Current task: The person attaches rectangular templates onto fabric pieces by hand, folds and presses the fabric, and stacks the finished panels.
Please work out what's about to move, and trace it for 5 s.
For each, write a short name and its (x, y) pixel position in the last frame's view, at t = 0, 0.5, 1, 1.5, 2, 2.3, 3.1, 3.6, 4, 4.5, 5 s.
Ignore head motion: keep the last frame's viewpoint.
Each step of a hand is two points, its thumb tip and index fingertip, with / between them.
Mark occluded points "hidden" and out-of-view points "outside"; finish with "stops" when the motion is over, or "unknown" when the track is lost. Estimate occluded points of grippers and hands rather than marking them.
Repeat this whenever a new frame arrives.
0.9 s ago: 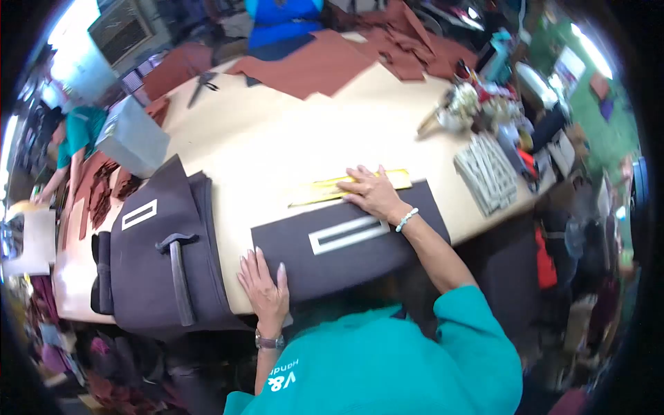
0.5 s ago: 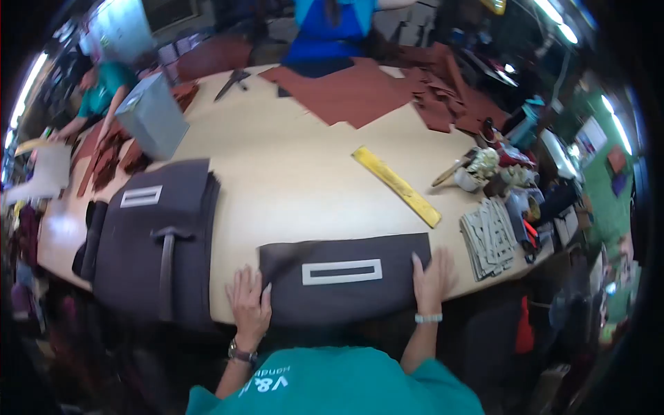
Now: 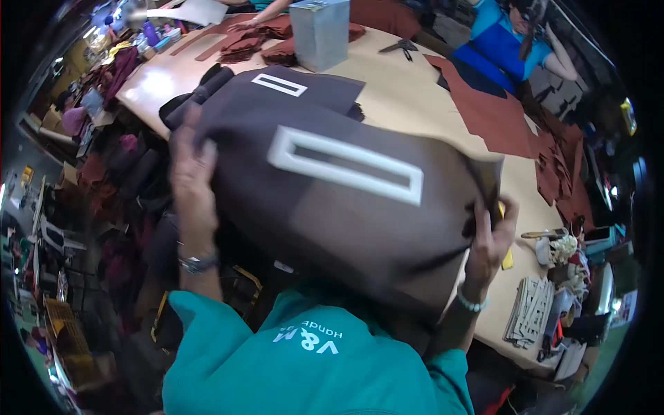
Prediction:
dark fabric panel with white rectangular template: (337, 213) (246, 147) (269, 146) (271, 144) (270, 148) (271, 150) (273, 148) (265, 145) (267, 143) (281, 128) (281, 128)
metal hammer: hidden hidden hidden hidden hidden hidden (334, 159) (269, 151) (280, 149) stops
left hand: (213, 143)/(197, 107) (180, 51)/(188, 34) (240, 73)/(244, 61) (265, 84)/(256, 74) (292, 81)/(284, 70) (293, 84)/(285, 76) (294, 85)/(285, 76) (296, 88)/(286, 80) (287, 92)/(295, 84) (363, 201)/(379, 166) (393, 260)/(398, 227)
right hand: (481, 204)/(492, 196) (333, 76)/(365, 62) (337, 98)/(366, 84) (340, 108)/(367, 98) (344, 130)/(347, 126) (321, 145)/(318, 134) (380, 148)/(382, 141) (303, 135)/(303, 125) (374, 184)/(378, 175) (491, 297)/(492, 294) (455, 216)/(455, 210)

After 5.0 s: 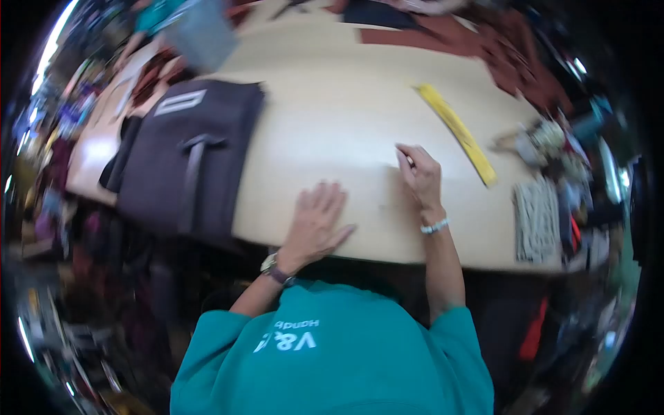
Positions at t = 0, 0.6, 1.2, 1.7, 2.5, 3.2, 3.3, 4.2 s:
plain dark fabric piece: (503, 327) (503, 327) (503, 327) (510, 330) (502, 337) (491, 334) (494, 334) (428, 150)
left hand: (350, 227)/(342, 191) (351, 226)/(341, 192) (350, 226)/(348, 193) (350, 224)/(348, 193) (352, 225)/(348, 193) (353, 224)/(349, 193) (353, 224)/(350, 193) (384, 131)/(406, 91)
right hand: (400, 154)/(398, 147) (440, 181)/(441, 144) (524, 296)/(529, 296) (529, 288)/(527, 286) (519, 308)/(518, 307) (496, 352)/(494, 359) (506, 351)/(504, 356) (495, 68)/(488, 63)

